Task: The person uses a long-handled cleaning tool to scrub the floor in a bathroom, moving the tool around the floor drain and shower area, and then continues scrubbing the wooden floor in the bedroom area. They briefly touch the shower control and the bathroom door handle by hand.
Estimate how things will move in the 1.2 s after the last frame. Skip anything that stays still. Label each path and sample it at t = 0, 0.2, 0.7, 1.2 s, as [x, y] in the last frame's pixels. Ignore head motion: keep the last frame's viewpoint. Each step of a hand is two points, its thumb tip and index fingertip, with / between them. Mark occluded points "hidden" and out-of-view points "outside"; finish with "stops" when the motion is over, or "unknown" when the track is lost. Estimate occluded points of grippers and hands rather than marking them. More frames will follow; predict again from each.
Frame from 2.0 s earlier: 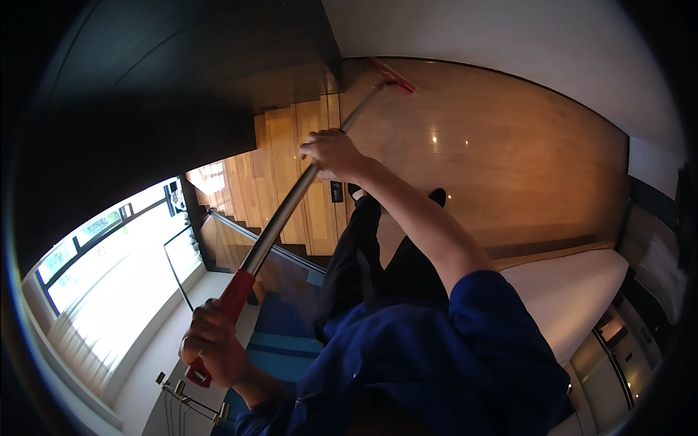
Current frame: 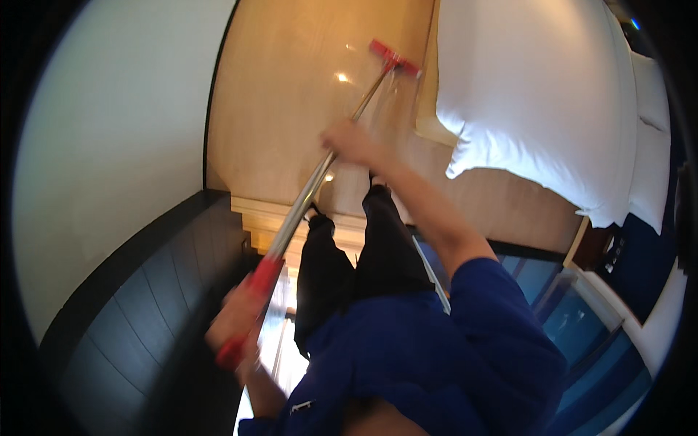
long-handled floor scrubber with red head and grip: [318, 177] [322, 189] [387, 285] [474, 220]
left hand: [259, 339]/[256, 338] [268, 317]/[260, 317] outside [414, 284]/[408, 268]
right hand: [332, 153]/[330, 148] [335, 168]/[334, 164] [351, 237]/[353, 235] [454, 209]/[459, 204]

